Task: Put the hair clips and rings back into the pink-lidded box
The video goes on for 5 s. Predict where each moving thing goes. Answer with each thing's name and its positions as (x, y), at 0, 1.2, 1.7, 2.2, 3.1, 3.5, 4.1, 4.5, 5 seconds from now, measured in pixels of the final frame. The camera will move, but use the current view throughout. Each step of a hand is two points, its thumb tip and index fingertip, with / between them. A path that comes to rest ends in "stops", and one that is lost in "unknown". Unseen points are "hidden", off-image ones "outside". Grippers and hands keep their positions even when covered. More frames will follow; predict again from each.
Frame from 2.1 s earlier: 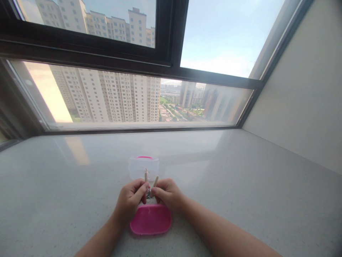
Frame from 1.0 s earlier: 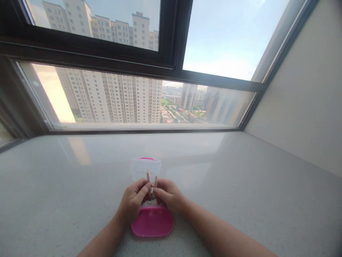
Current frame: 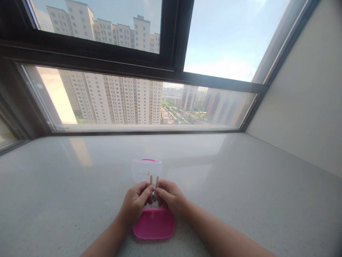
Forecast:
beige hair clip: (151, 181) (151, 181) (152, 181) (151, 180) (154, 187) (154, 179) (143, 177) hidden hidden
beige hair clip: (157, 183) (157, 184) (157, 184) (156, 184) (157, 182) (158, 180) (158, 178) (152, 175) (152, 175)
left hand: (153, 187)/(153, 197) (153, 187)/(153, 196) (153, 186)/(153, 196) (153, 186)/(155, 191) (157, 188)/(156, 191) (155, 185)/(155, 191) (143, 176)/(144, 184) (139, 172)/(142, 181) (147, 180)/(145, 188)
right hand: (155, 189)/(153, 194) (155, 191)/(154, 195) (154, 191)/(154, 195) (153, 190)/(153, 194) (156, 188)/(158, 190) (159, 184)/(160, 188) (162, 177)/(162, 179) (162, 180)/(160, 176) (158, 190)/(157, 184)

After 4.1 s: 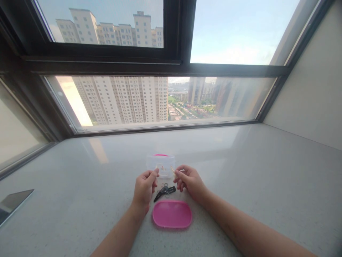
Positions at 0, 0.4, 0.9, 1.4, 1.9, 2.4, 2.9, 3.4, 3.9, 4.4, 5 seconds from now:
black snap hair clip: (159, 194) (159, 194) (159, 194) (163, 188) (166, 185) (162, 178) (161, 177) (165, 175) (168, 175) stops
black snap hair clip: (170, 190) (170, 190) (170, 190) (172, 187) (171, 190) (167, 185) (169, 178) (173, 172) (172, 175) stops
left hand: (158, 170)/(159, 178) (153, 166)/(157, 175) (161, 173)/(160, 182) (165, 191)/(166, 190) (165, 185)/(166, 190) (163, 174)/(162, 176) (159, 174)/(160, 176) (168, 180)/(164, 170) (170, 181)/(168, 179) (172, 183)/(168, 180) (172, 183)/(169, 180)
right hand: (176, 171)/(176, 173) (176, 173)/(173, 170) (173, 183)/(171, 178) (173, 192)/(167, 190) (174, 184)/(169, 182) (176, 186)/(169, 181) (172, 182)/(169, 181) (177, 178)/(176, 177) (173, 182)/(173, 184) (174, 184)/(174, 184) (171, 184)/(170, 180)

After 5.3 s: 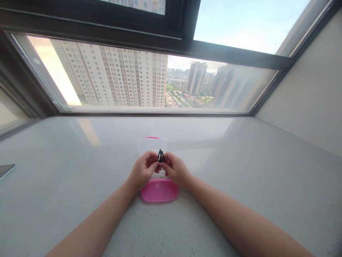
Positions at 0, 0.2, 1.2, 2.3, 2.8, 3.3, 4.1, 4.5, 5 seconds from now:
black snap hair clip: (160, 156) (160, 157) (158, 160) stops
right hand: (161, 165)/(161, 162) (160, 166)/(160, 163) (159, 168)/(161, 164) (160, 168)/(161, 161) (161, 168)/(162, 162) (159, 168)/(160, 163) (164, 156)/(162, 162) stops

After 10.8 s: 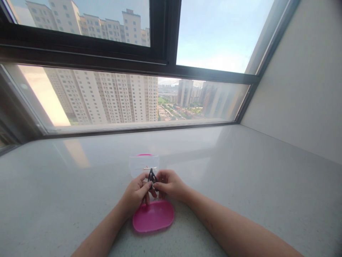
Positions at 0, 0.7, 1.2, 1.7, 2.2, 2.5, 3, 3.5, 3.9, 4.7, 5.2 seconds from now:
left hand: (155, 182)/(156, 181) (156, 182)/(156, 185) (155, 181)/(155, 183) (155, 182)/(154, 182) (153, 181)/(152, 181) (154, 182)/(153, 181) (154, 183)/(154, 183) (155, 184)/(154, 185) (155, 185)/(155, 185) (155, 187)/(154, 188) (155, 186)/(154, 188)

